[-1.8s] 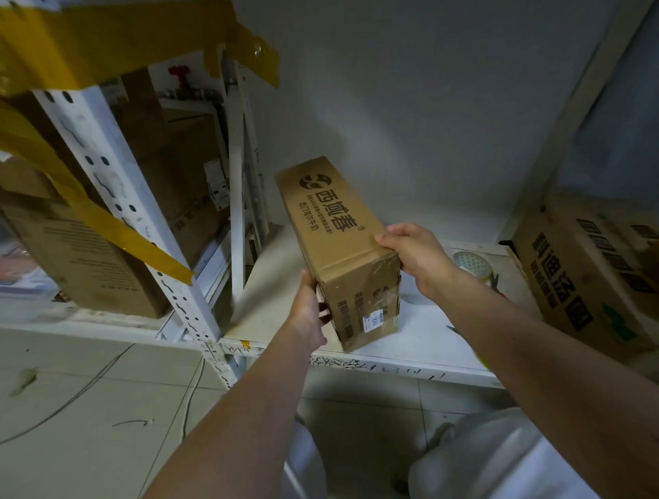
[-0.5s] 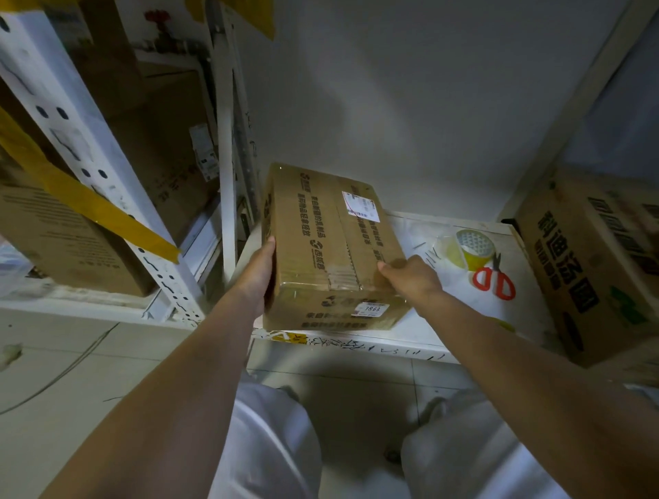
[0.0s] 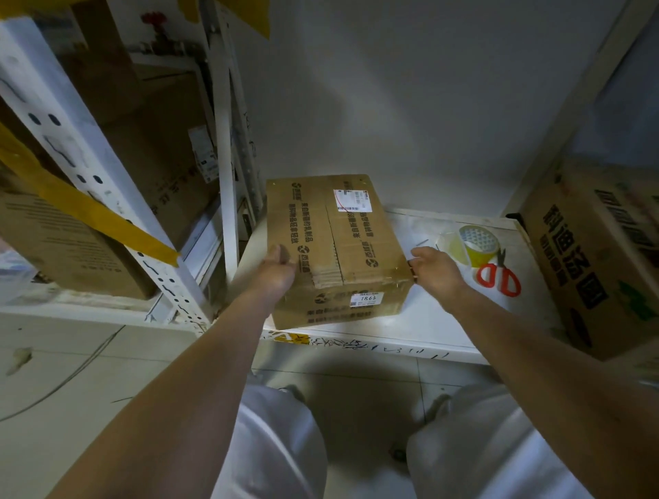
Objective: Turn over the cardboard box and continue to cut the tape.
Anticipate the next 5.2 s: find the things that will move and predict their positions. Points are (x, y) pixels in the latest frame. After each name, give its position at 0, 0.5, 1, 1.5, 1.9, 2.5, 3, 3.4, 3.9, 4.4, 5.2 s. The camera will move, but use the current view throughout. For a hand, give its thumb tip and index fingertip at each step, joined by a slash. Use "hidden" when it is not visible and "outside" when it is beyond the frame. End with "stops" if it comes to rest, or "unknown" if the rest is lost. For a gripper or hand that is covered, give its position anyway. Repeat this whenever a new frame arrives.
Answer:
yellow-handled pliers: (489, 318) (485, 312) (487, 309) (466, 280) (442, 284) (435, 281) (428, 279) (422, 276) (428, 239) (463, 237) (420, 251)
left hand: (293, 255)/(278, 244) (387, 278)/(370, 242) (389, 280)/(372, 244) (389, 279)/(372, 243) (388, 280)/(372, 244) (390, 279)/(372, 243) (390, 279)/(372, 243) (390, 279)/(372, 244) (390, 280)/(373, 246) (389, 279)/(372, 244) (305, 255)/(292, 241)
right hand: (413, 264)/(410, 253) (464, 335)/(483, 312) (472, 322)/(481, 322) (428, 280)/(438, 272) (426, 297)/(431, 283) (422, 306)/(424, 293) (416, 304)/(423, 296) (408, 307)/(408, 297) (406, 261)/(418, 255) (455, 256)/(466, 252) (409, 258)/(421, 251)

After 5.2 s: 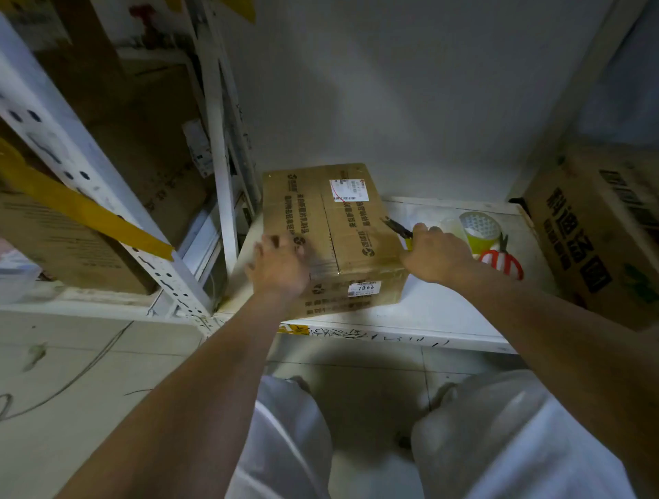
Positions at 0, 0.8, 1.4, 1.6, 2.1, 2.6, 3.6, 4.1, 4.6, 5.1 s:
brown cardboard box with white shipping label: (331, 239) (348, 236) (346, 236) (346, 236) (347, 232) (342, 237) (346, 230) (342, 232) (317, 240) (306, 237)
yellow-handled pliers: (406, 236) (345, 291) (334, 291) (335, 293) (330, 249) (382, 240) (462, 231) (421, 234) (370, 271) (393, 210)
left hand: (299, 246)/(286, 233) (306, 275)/(305, 254) (307, 278)/(305, 258) (306, 278)/(305, 258) (308, 277)/(307, 256) (315, 282)/(310, 257) (398, 237)/(385, 220) (381, 271)/(349, 239) (303, 289)/(294, 246) (303, 258)/(247, 262)
right hand: (405, 246)/(417, 238) (358, 309)/(361, 289) (355, 327)/(356, 292) (350, 321)/(353, 298) (335, 263)/(341, 256) (377, 253)/(383, 251) (458, 244)/(476, 240) (420, 250)/(424, 249) (358, 288)/(363, 283) (386, 214)/(401, 214)

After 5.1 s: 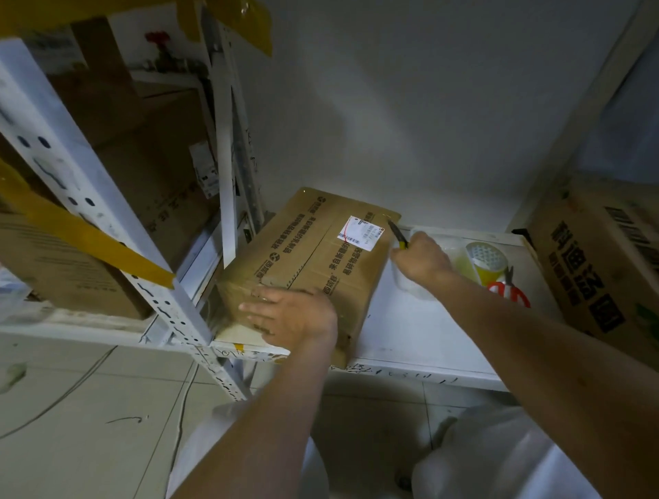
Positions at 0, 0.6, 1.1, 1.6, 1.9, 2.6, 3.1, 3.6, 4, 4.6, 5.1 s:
brown cardboard box with white shipping label: (312, 265) (311, 262) (312, 264) (326, 280) (326, 274) stops
yellow-handled pliers: (402, 241) (385, 220) (402, 241) (422, 273) (442, 277) (435, 311) (426, 298) (470, 264) (469, 274) (414, 264) (374, 314)
left hand: (309, 288)/(251, 290) (309, 290)/(264, 279) (284, 284)/(253, 268) (335, 307)/(299, 285) (336, 308)/(305, 274) (413, 327)/(397, 284) (413, 335)/(400, 285) (415, 331)/(402, 280) (416, 324)/(405, 275) (340, 299)/(307, 292) (315, 293)/(300, 285)
right hand: (395, 244)/(409, 245) (371, 233)/(386, 224) (391, 251)/(407, 248) (414, 284)/(424, 289) (426, 287)/(440, 293) (441, 325)/(443, 319) (430, 310)/(434, 302) (471, 276)/(478, 270) (475, 287)/(488, 275) (408, 275)/(408, 263) (377, 334)/(379, 330)

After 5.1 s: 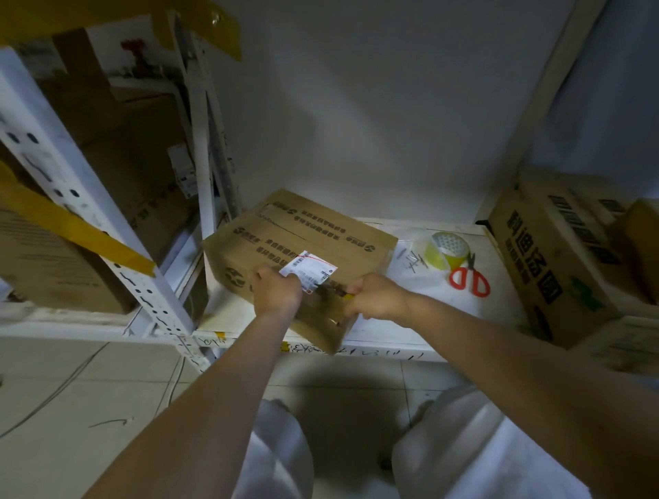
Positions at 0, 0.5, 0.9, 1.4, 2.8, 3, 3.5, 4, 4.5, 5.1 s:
brown cardboard box with white shipping label: (301, 260) (299, 255) (300, 250) (291, 254) stops
yellow-handled pliers: (343, 293) (389, 238) (384, 266) (373, 285) (357, 291) (357, 290) (358, 298) (363, 295) (360, 292) (370, 235)
left hand: (288, 277)/(275, 272) (365, 305)/(308, 265) (270, 293)/(279, 262) (332, 301)/(337, 270) (324, 311)/(339, 273) (323, 310)/(339, 273) (319, 309)/(339, 273) stops
right hand: (346, 311)/(348, 308) (386, 254)/(387, 246) (380, 281)/(376, 276) (380, 299)/(381, 293) (364, 318)/(366, 315) (364, 318)/(365, 314) (355, 316)/(359, 317) (365, 314)/(372, 303) (364, 309)/(369, 303) (365, 250)/(374, 243)

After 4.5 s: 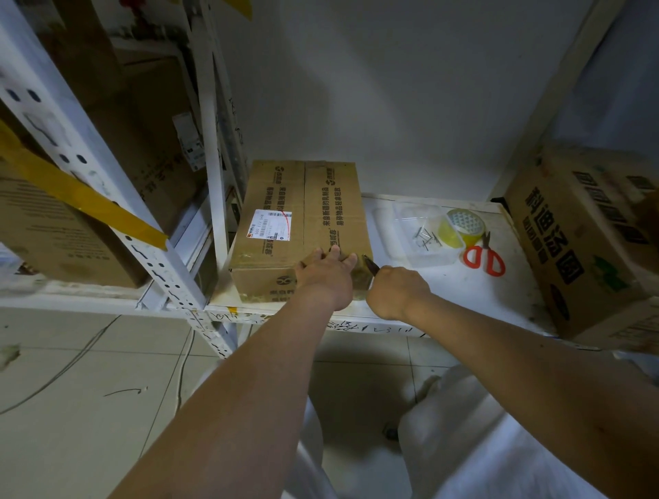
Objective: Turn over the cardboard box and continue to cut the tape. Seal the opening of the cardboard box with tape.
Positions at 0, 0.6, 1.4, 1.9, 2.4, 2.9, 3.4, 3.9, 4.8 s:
yellow-handled pliers: (375, 270) (387, 209) (434, 220) (446, 226) (469, 255) (470, 271) (470, 275) (476, 278) (479, 279)
left hand: (332, 285)/(352, 249) (332, 282)/(353, 254) (372, 246)/(368, 231) (368, 246)/(365, 230) (376, 249)/(361, 237) (371, 247)/(362, 233) (368, 246)/(361, 240) (365, 247)/(361, 240) (384, 218)/(379, 223)
right hand: (380, 287)/(384, 280) (382, 226)/(391, 219) (436, 239)/(442, 242) (441, 240)/(458, 229) (455, 269)/(461, 259) (447, 280)/(464, 274) (449, 284)/(470, 279) (456, 289)/(480, 272) (491, 246)/(482, 228)

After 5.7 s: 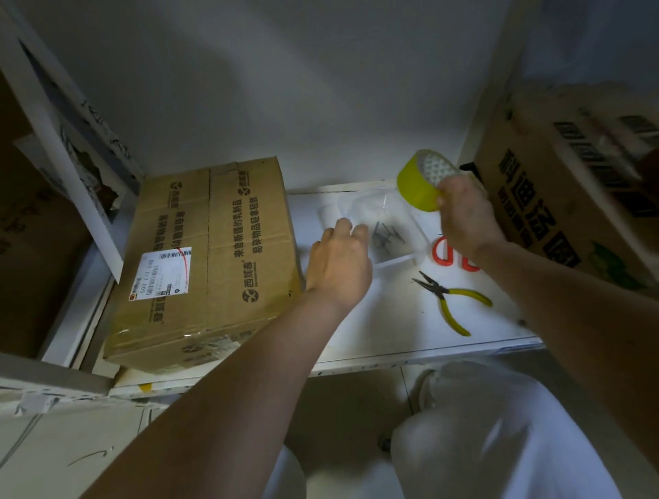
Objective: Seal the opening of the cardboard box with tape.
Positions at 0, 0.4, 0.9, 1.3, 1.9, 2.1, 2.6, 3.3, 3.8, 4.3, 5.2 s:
roll of yellow tape: (428, 180) (366, 225) (349, 309) (353, 298) (351, 295) (350, 296) (345, 303) (350, 299) (360, 297) (255, 340) (245, 375)
red-handled scissors: (455, 252) (455, 252) (444, 259) (457, 245) (455, 244) (466, 244) (444, 332) (404, 317) (407, 331) stops
left hand: (359, 249)/(360, 227) (365, 246)/(366, 236) (371, 322)/(361, 309) (388, 299)/(366, 304) (383, 301)/(362, 307) (359, 311)/(357, 307) (346, 317)/(345, 305) (360, 306)/(353, 297) (349, 285)/(355, 309) (225, 263)/(244, 288) (214, 320)/(239, 293)
right hand: (446, 194)/(441, 190) (393, 243)/(387, 236) (456, 244)/(450, 237) (463, 252)/(467, 243) (450, 255)/(481, 240) (460, 248)/(490, 241) (439, 331)/(451, 321) (413, 321)/(414, 297) (369, 222)/(364, 231) (243, 350)/(236, 286) (255, 272)/(248, 317)

